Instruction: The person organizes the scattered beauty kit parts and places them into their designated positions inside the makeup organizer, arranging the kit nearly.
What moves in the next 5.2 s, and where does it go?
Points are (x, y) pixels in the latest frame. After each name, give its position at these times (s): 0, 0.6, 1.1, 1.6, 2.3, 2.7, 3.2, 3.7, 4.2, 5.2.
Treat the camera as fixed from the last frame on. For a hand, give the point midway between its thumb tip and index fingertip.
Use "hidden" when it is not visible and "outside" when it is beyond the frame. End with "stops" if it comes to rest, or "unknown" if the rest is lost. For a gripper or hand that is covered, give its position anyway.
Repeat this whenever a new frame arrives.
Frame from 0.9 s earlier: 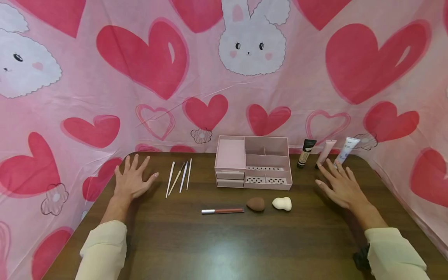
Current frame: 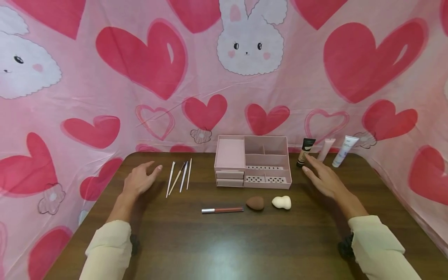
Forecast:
white makeup brush: (170, 179) (170, 179) (170, 179) (169, 179) (168, 180) (169, 179) (170, 173) (178, 169) (187, 164) (207, 151)
left hand: (154, 164) (162, 171) (166, 181) (166, 185) (167, 185) (167, 186) (168, 179) (176, 173) (186, 168) (207, 155)
right hand: (306, 161) (294, 162) (289, 166) stops

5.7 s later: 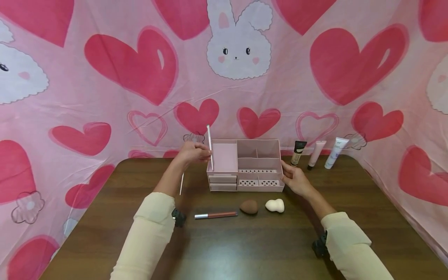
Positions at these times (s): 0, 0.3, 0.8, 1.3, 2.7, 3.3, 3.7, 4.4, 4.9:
white makeup brush: (211, 148) (216, 147) (223, 148) (229, 152) (233, 155) stops
left hand: (211, 152) (216, 151) (223, 154) (228, 159) (233, 163) (233, 164) (232, 163) (219, 158) (205, 157)

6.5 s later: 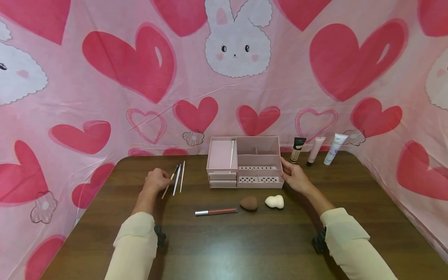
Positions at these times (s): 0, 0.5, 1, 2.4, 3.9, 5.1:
wooden-handled brush with dark tip: (170, 180) (171, 181) (170, 183) (183, 172) (209, 150) (225, 151)
left hand: (169, 183) (169, 185) (168, 186) (181, 175) (207, 151) (225, 154)

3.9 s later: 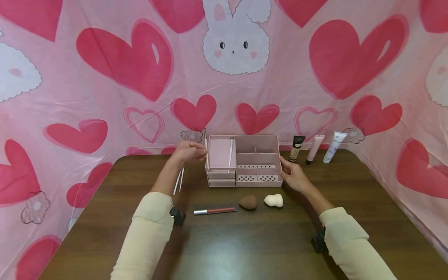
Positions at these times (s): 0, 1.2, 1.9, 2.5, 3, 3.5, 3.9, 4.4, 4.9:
wooden-handled brush with dark tip: (207, 149) (224, 149) stops
left hand: (206, 150) (224, 152) (227, 156) (228, 156) (227, 157) (224, 154) (212, 149) (193, 156) (178, 165)

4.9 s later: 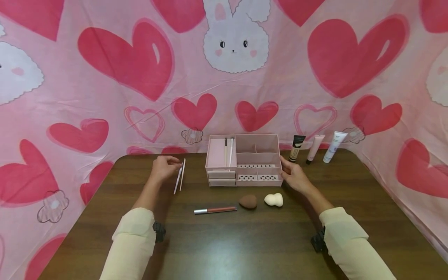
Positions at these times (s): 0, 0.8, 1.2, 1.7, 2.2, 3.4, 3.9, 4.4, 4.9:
pale lavender makeup brush: (178, 179) (178, 179) (178, 179) (178, 177) (178, 176) (186, 169) (194, 164) (201, 156) (208, 148)
left hand: (178, 164) (175, 176) (175, 180) (175, 182) (174, 181) (183, 176) (192, 170) (200, 160) (207, 152)

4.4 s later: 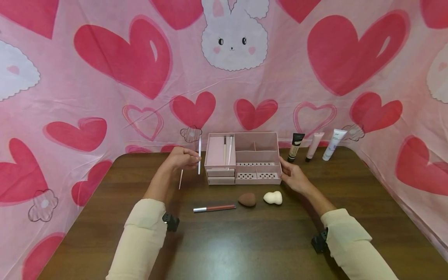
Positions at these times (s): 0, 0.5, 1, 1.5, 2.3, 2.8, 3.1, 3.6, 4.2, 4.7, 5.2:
pale lavender makeup brush: (199, 155) (206, 147) (214, 145) (220, 147) (223, 151) stops
left hand: (199, 159) (206, 150) (214, 148) (219, 153) (222, 155) (223, 154) (221, 153) (212, 150) (193, 156) (181, 164) (181, 173)

